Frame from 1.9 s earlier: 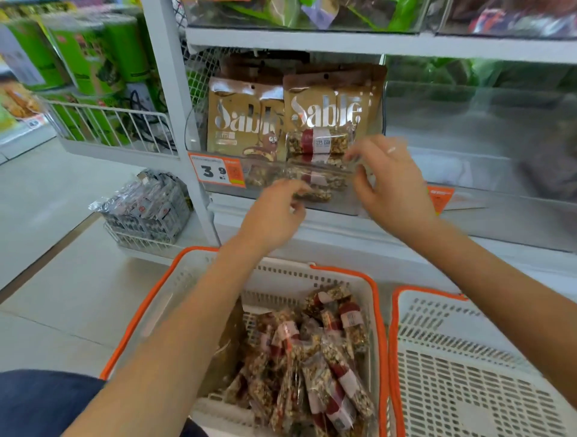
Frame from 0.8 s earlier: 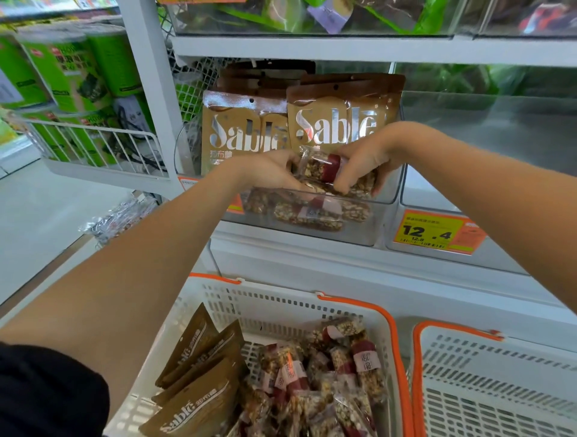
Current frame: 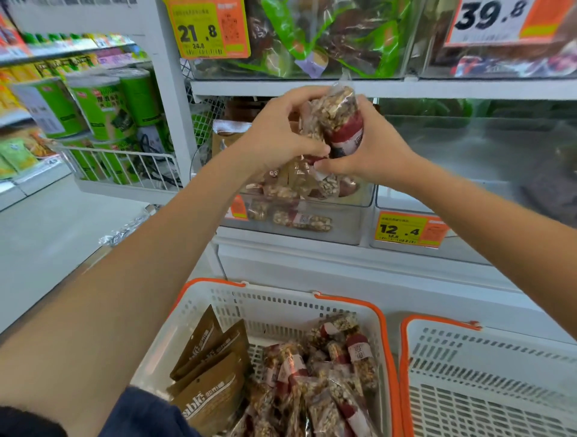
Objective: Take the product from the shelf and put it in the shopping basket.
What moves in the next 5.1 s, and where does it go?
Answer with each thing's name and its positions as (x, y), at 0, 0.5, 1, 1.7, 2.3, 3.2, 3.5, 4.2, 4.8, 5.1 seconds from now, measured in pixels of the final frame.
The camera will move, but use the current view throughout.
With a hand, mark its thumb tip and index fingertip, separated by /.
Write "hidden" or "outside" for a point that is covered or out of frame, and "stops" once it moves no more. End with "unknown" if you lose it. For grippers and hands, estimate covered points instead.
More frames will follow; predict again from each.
bunch of wrapped nut bars: (332, 126) (344, 376) (353, 396) (357, 376) (357, 376) (357, 376) (357, 376) hidden hidden hidden
small bunch of wrapped nut bars: (302, 219) (302, 219) (302, 219) (302, 219) (299, 217) (298, 171) (350, 241) (355, 367) (349, 377) (353, 370)
wrapped nut bar with red label: (260, 209) (260, 209) (260, 209) (258, 209) (258, 209) (263, 180) (294, 243) (318, 355) stops
left hand: (332, 155)/(332, 100) (347, 384)/(329, 354) (339, 382)/(318, 353) (262, 185)/(273, 186) (251, 206)/(243, 200) (285, 156)/(255, 173) (305, 185)/(306, 215) (332, 349)/(303, 340) (298, 359)/(293, 330) (306, 350)/(307, 330)
right hand: (311, 168)/(327, 111) (333, 399)/(364, 353) (361, 364)/(359, 341) (313, 178)/(317, 163) (269, 182)/(276, 190) (289, 199)/(300, 158) (329, 265)/(353, 228) (367, 374)/(353, 323) (366, 378)/(346, 332) (376, 370)/(354, 322)

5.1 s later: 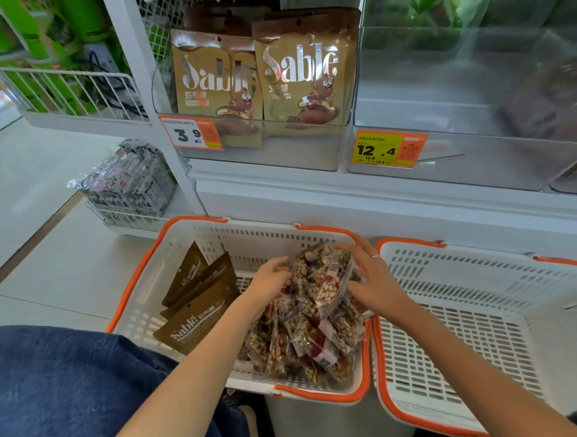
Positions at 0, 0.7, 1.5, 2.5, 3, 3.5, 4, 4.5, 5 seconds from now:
small bunch of wrapped nut bars: (329, 279) (338, 288) (338, 288) hidden hidden hidden hidden hidden hidden
wrapped nut bar: hidden (315, 225) (301, 245) stops
brown Sablé pouch: (304, 75) (304, 75) (304, 75) (296, 77) (213, 109) (196, 263) (177, 310) (175, 334) (168, 344)
brown Sablé pouch: (194, 320) (194, 320) (194, 320) (194, 320) (194, 320) (194, 320) (192, 312) (190, 303) (229, 306)
left hand: (288, 272)/(288, 255) (276, 244)/(282, 237) (244, 166)/(248, 153) (215, 152)/(213, 111) (166, 70)/(154, 41) (162, 255)/(146, 262) (136, 300)/(131, 296) (153, 322)/(147, 310) (180, 255)/(190, 242)
right hand: (350, 282)/(331, 242) (329, 227)/(321, 216) (304, 116)/(285, 102) (318, 31)/(318, 37) outside (208, 224)/(205, 224) (184, 277)/(180, 277) (206, 316)/(203, 305) (225, 232)/(224, 230)

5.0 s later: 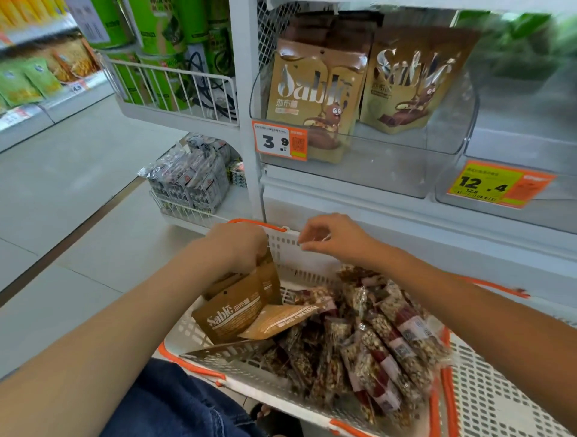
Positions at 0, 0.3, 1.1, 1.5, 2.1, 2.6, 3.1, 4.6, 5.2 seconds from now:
stack of brown Sablé pouches: (314, 97) (314, 97) (312, 101) (320, 102) (341, 91) (290, 219) (265, 238) (251, 286) (251, 286)
brown Sablé pouch: (413, 79) (413, 79) (413, 79) (413, 79) (413, 79) (413, 79) (413, 79) (414, 81) (401, 84)
left hand: (254, 262)/(261, 250) (302, 179)/(312, 148) (303, 164)/(304, 115) (283, 118)/(277, 101) (267, 43)/outside (238, 176)/(217, 182) (226, 214)/(213, 219) (306, 165)/(320, 116) (301, 163)/(320, 113)
right hand: (300, 246)/(299, 244) (361, 125)/(362, 123) (353, 60)/(350, 67) (372, 47)/(372, 57) outside (331, 151)/(325, 164) (297, 197)/(291, 201) (371, 79)/(391, 36) (367, 41)/(390, 46)

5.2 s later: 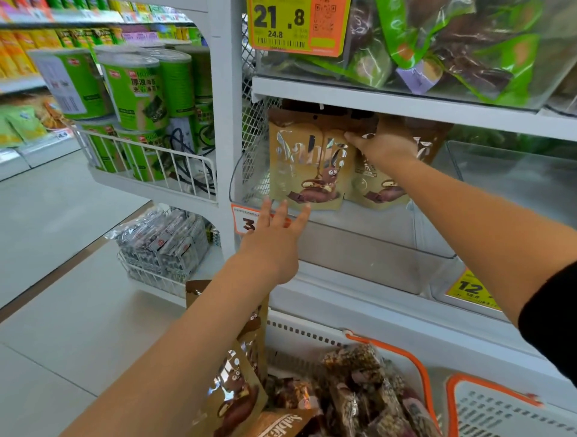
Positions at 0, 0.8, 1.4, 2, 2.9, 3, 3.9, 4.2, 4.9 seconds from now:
brown Sablé pouch: (388, 167) (329, 172) (313, 189) (200, 400) (216, 395) (216, 395) (216, 395) (216, 395) hidden
brown Sablé pouch: (311, 159) (311, 159) (311, 159) (311, 159) (311, 159) (311, 159) (319, 161) (347, 192) (212, 406)
left hand: (284, 250)/(306, 198) (296, 255)/(306, 202) (219, 176)/(216, 134) (116, 384)/(117, 382) (215, 267)/(227, 241) (251, 243)/(261, 217) (293, 244)/(296, 204) (279, 204)/(257, 170) (157, 368)/(154, 362)
right hand: (353, 129)/(375, 133) (352, 143)/(357, 139) (397, 93)/(397, 93) (235, 348)/(233, 332) (380, 391)/(380, 382) (398, 340)/(401, 332) (356, 153)/(355, 158) (404, 169)/(388, 173) (264, 374)/(261, 365)

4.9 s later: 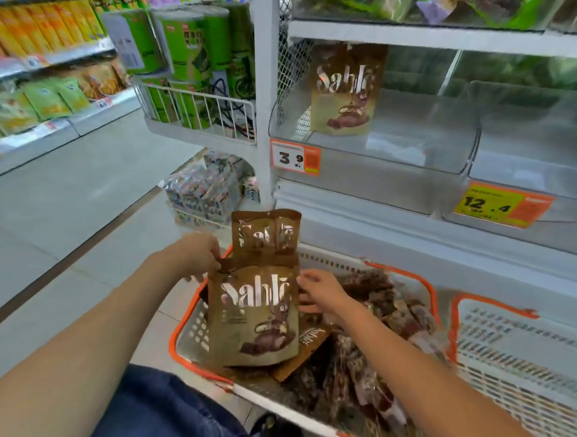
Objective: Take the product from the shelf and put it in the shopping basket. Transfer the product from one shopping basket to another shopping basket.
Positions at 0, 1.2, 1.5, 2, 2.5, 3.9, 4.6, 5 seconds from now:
brown Sablé pouch: (254, 311) (232, 309) stops
brown Sablé pouch: (346, 90) (347, 87) (344, 97) (296, 118) (252, 325) (205, 292) stops
bunch of wrapped nut bars: hidden hidden hidden hidden (413, 362) (414, 349) (472, 390) (429, 365)
left hand: (217, 264)/(214, 262) (312, 148)/(306, 144) (310, 151)/(305, 148) (274, 150)/(271, 146) (237, 318)/(228, 287) (421, 346)/(416, 327) (455, 427)/(453, 399) (432, 401)/(426, 365)
right hand: (297, 279)/(294, 276) (365, 90)/(371, 97) (367, 103)/(371, 98) (369, 92)/(366, 92) (278, 346)/(286, 323) (417, 369)/(450, 324) (460, 410)/(465, 389) (429, 399)/(418, 388)

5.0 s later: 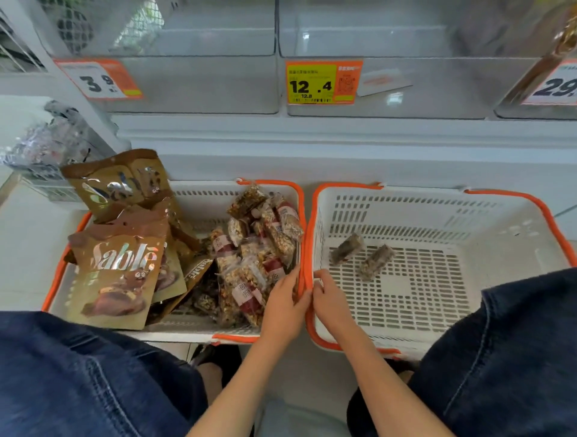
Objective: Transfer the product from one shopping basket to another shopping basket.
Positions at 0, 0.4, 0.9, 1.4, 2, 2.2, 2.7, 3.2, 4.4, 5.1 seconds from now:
handful of wrapped nut bars: hidden (203, 272) (198, 271) (200, 250) (283, 299) (283, 299) hidden hidden hidden hidden
handful of wrapped nut bars: hidden (229, 232) (231, 220) (257, 232) (324, 263) (353, 287) stops
bunch of wrapped nut bars: hidden hidden hidden hidden (174, 281) (174, 281) (181, 266) (189, 245) (295, 275) (295, 275)
bunch of wrapped nut bars: hidden hidden hidden hidden (233, 226) (233, 226) (233, 226) hidden (216, 231) (218, 228)
left hand: (310, 284)/(305, 258) (241, 287)/(240, 273) (231, 280)/(177, 265) (231, 257)/(177, 242) (273, 245)/(260, 224) (221, 246)/(204, 230) (205, 275)/(172, 258) (207, 257)/(199, 234) (195, 245)/(179, 221) (208, 238)/(205, 227)
right hand: (316, 283)/(308, 277) (267, 277)/(262, 271) (210, 245)/(221, 205) (238, 253)/(249, 222) (307, 259)/(309, 240) (246, 252)/(252, 225) (201, 270)/(213, 238) (201, 245)/(211, 220) (207, 255)/(222, 210) (212, 246)/(227, 220)

